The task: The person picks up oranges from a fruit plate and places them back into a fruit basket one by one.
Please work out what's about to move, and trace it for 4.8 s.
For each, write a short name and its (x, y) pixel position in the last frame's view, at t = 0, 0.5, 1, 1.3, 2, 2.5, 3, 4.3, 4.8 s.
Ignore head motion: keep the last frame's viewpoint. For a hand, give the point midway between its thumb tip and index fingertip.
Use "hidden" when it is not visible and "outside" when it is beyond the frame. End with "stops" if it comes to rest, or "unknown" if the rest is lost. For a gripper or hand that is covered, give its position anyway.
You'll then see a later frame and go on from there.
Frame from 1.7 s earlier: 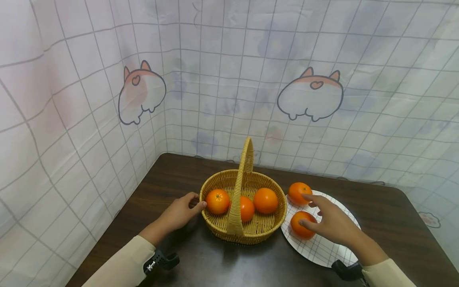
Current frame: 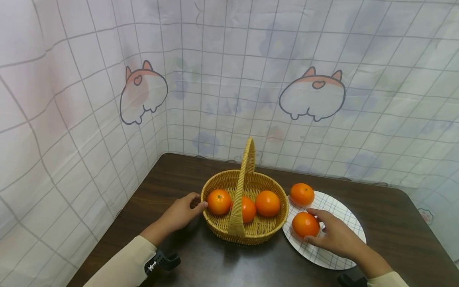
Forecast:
orange: (306, 226) (306, 224) (307, 218) (307, 214) (302, 207) (294, 204) (282, 205) (261, 220) (261, 220)
right hand: (301, 221) (301, 221) (302, 215) (302, 211) (298, 204) (290, 201) (279, 202) (284, 201) (296, 198)

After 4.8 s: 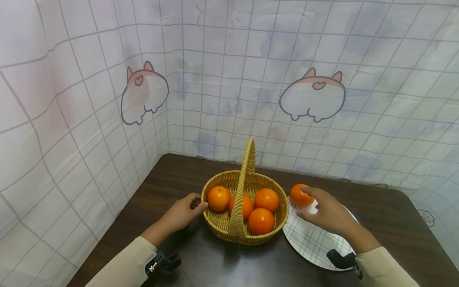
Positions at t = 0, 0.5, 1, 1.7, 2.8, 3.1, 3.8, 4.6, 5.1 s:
orange: (302, 195) (302, 195) (302, 195) (302, 196) (302, 187) (299, 184) (287, 179) (275, 178) (268, 179)
right hand: (296, 199) (301, 195) (301, 192) (300, 192) (300, 185) (297, 182) (286, 177) (274, 176) (268, 177)

